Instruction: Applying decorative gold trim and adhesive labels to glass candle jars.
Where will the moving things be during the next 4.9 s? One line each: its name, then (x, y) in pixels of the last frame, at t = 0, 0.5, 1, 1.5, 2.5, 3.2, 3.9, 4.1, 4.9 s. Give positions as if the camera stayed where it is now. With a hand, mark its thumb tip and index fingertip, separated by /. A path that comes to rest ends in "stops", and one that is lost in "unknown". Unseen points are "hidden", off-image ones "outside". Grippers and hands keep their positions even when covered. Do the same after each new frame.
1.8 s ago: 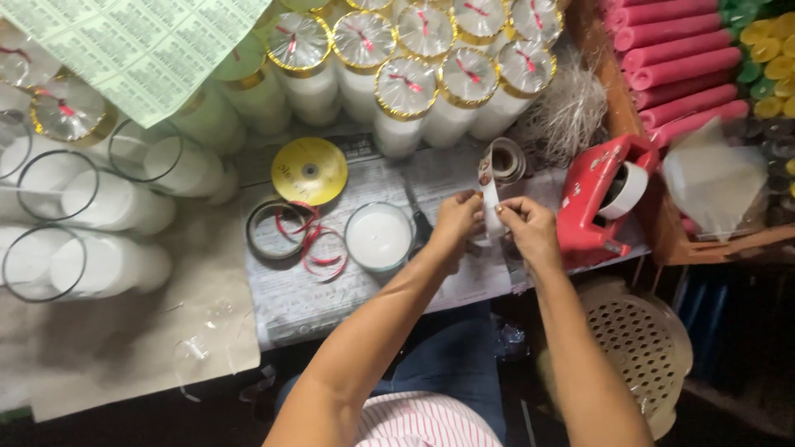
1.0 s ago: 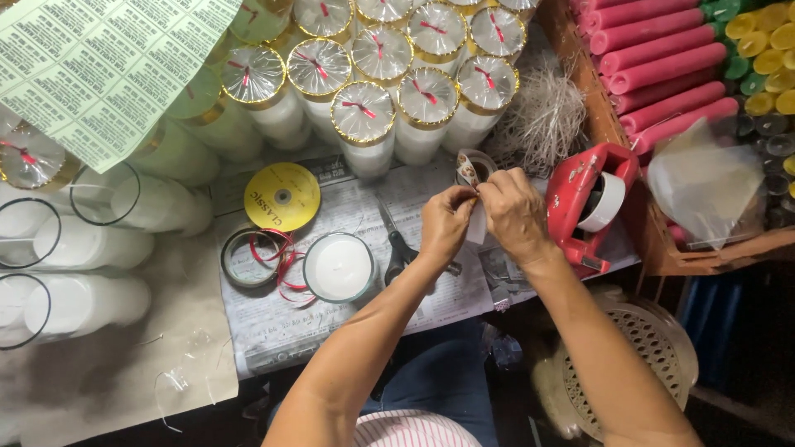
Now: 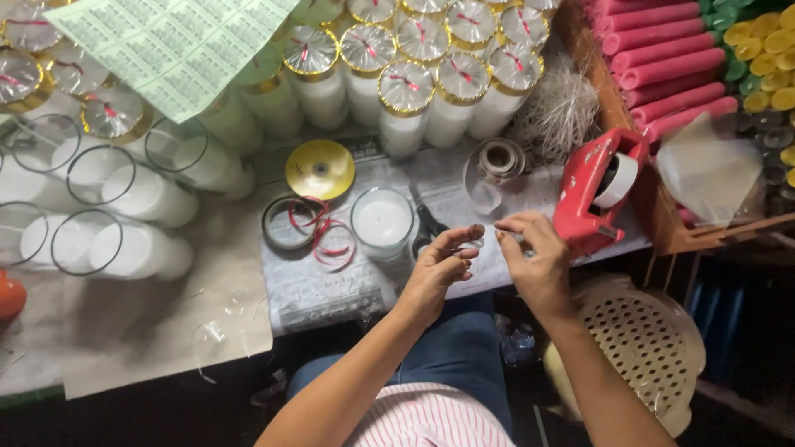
glass jar with white candle: (383, 223) (383, 223) (391, 221) (392, 254) (388, 256) (384, 223) stops
roll of gold tape: (291, 223) (291, 223) (291, 223) (291, 223) (291, 223) (292, 223) (308, 293) (342, 307) (364, 315)
small round sticker: (492, 227) (460, 250) (453, 265) (398, 239) (393, 243) hidden hidden hidden hidden
left hand: (466, 265)/(475, 230) (398, 298)/(409, 274) (406, 223)/(392, 181) (374, 203)/(391, 206) (379, 216)/(389, 215) (308, 249)/(300, 222) (271, 306)/(284, 292) (310, 317)/(326, 305) (338, 322)/(351, 309)
right hand: (501, 231)/(498, 224) (482, 257)/(484, 255) (462, 266)/(462, 260) (407, 235)/(407, 235) (391, 243)/(413, 225) (371, 253)/(405, 195) (395, 303)/(387, 278) (367, 300)/(353, 284) (387, 310)/(377, 305)

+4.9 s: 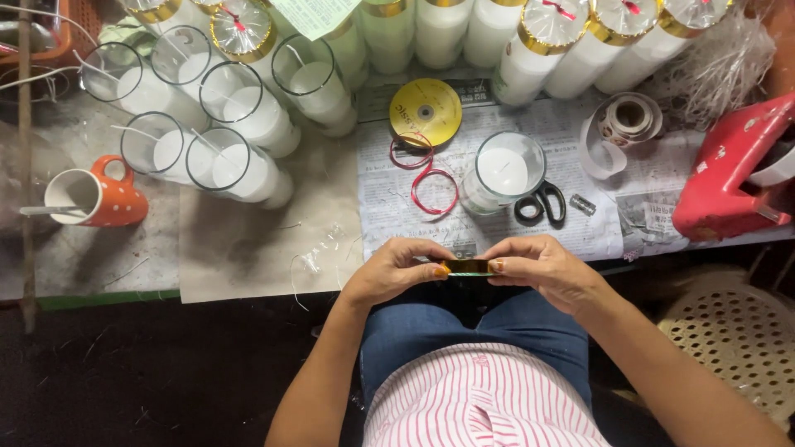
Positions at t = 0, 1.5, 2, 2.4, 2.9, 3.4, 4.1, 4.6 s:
roll of gold tape: (467, 267) (467, 255) (473, 266) (473, 269) (450, 224) (394, 175) (399, 172) (403, 168)
left hand: (446, 270)/(458, 259) (481, 275)/(475, 264) (481, 281)/(477, 268) (485, 286)/(481, 272) (465, 256)/(449, 258) (425, 200)/(410, 204) (429, 198)/(414, 200) (430, 196)/(416, 196)
right hand: (494, 265)/(481, 260) (508, 258)/(502, 257) (495, 275)/(494, 249) (502, 262)/(500, 254) (533, 215)/(536, 213) (542, 204)/(544, 203) (544, 204)/(546, 203) (546, 193)/(547, 190)

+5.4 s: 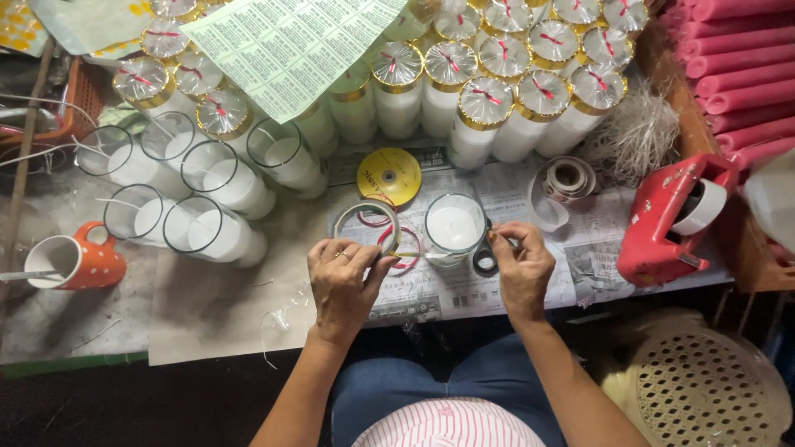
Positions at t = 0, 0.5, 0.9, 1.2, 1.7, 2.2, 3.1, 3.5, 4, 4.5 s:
roll of gold tape: (366, 231) (365, 232) (362, 223) (368, 204) (395, 203) (385, 241) (374, 203) (396, 206) (383, 240) (383, 236)
left hand: (392, 257)/(381, 256) (393, 259)/(380, 258) (388, 243)/(376, 243) (395, 228)/(383, 226) (415, 226)/(401, 224) (428, 258)/(407, 264) (396, 235)/(382, 232) (417, 239)/(402, 231) (421, 253)/(402, 259) (419, 260)/(397, 262)
right hand: (493, 232)/(497, 233) (478, 265)/(490, 227) (429, 260)/(482, 198) (432, 258)/(479, 202) (441, 272)/(465, 200) (477, 270)/(459, 207) (423, 262)/(477, 220) (432, 279)/(466, 208) (440, 285)/(473, 203) (426, 263)/(476, 212)

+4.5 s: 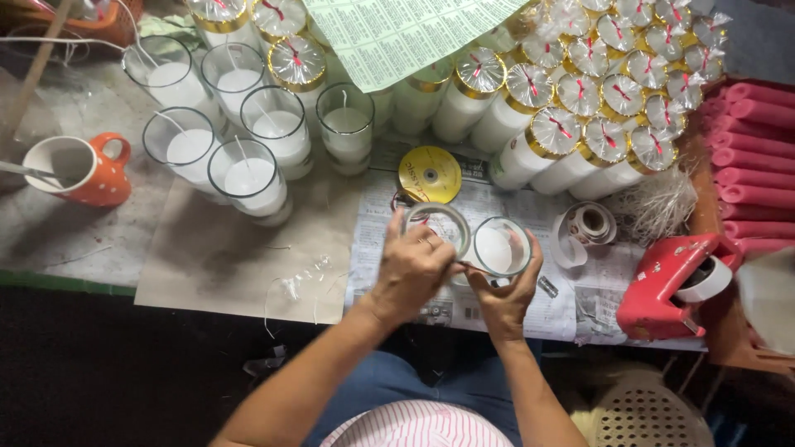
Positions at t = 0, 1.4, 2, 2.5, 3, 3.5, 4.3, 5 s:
roll of gold tape: (436, 232) (437, 231) (444, 183) (446, 204) (435, 222) (436, 205) (454, 196) (448, 241)
left hand: (465, 265)/(445, 261) (470, 261)/(455, 256) (457, 221)/(444, 211) (469, 238)/(453, 230) (467, 252)/(451, 249) (445, 242)/(433, 242) (464, 230)/(455, 224) (483, 267)/(470, 268)
right hand: (463, 268)/(528, 233) (456, 272)/(527, 235) (464, 285)/(519, 236) (493, 285)/(499, 216) (455, 279)/(522, 235) (460, 269)/(524, 234) (478, 287)/(498, 214) (471, 286)/(527, 227)

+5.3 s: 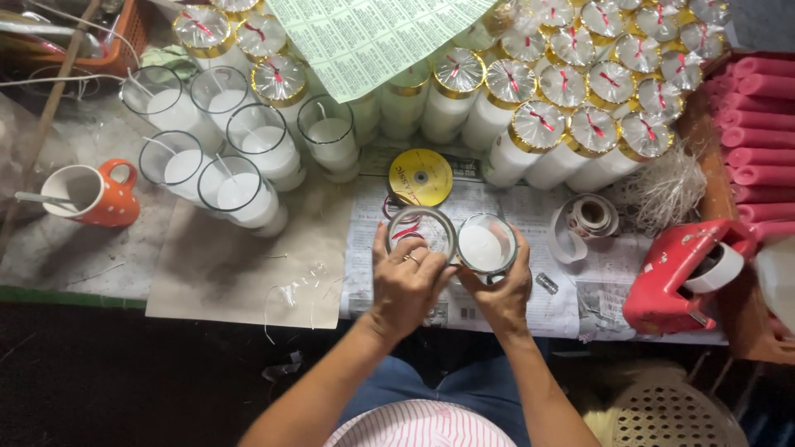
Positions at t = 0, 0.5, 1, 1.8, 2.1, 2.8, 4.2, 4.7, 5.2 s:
roll of gold tape: (421, 237) (430, 185) (434, 196) (420, 242) (406, 205) (444, 189) (396, 199) (441, 180) (434, 192)
left hand: (455, 266)/(442, 265) (442, 221)/(433, 212) (447, 230)/(436, 223) (458, 262)/(444, 263) (418, 238)/(407, 237) (450, 220)/(441, 209) (409, 231)/(399, 231) (448, 215)/(440, 204) (443, 224)/(436, 215)
right hand: (456, 268)/(511, 224) (458, 285)/(502, 226) (467, 289)/(482, 214) (452, 265)/(507, 217) (450, 268)/(503, 223) (462, 287)/(488, 220) (455, 272)/(498, 220) (454, 281)/(489, 220) (462, 286)/(482, 216)

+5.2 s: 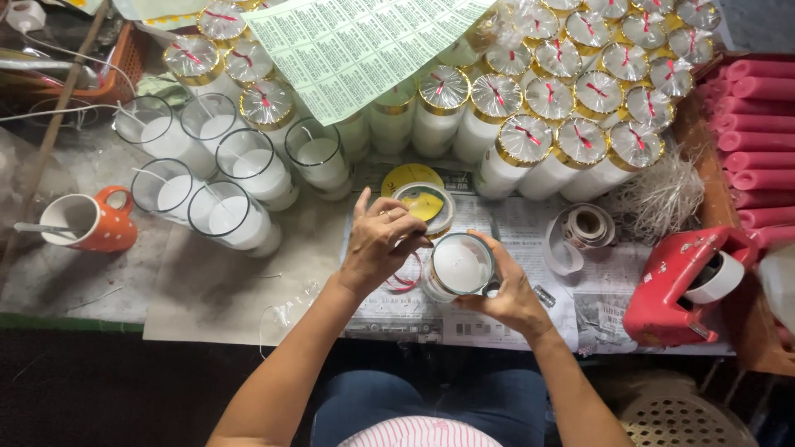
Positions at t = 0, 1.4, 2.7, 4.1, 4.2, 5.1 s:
roll of gold tape: (421, 210) (402, 210) (398, 228) (400, 218) (396, 214) (340, 254)
black-handled scissors: hidden hidden (508, 281) (455, 238) (488, 233) (504, 280)
left hand: (431, 241)/(423, 233) (420, 240)/(408, 233) (433, 247)/(419, 247) (423, 242)/(419, 247) (419, 240)/(417, 245) (461, 309)/(431, 231)
right hand: (452, 304)/(470, 232) (442, 293)/(478, 236) (510, 288)/(519, 278) (464, 246)/(477, 225) (477, 221)/(481, 209) (586, 323)/(598, 297)

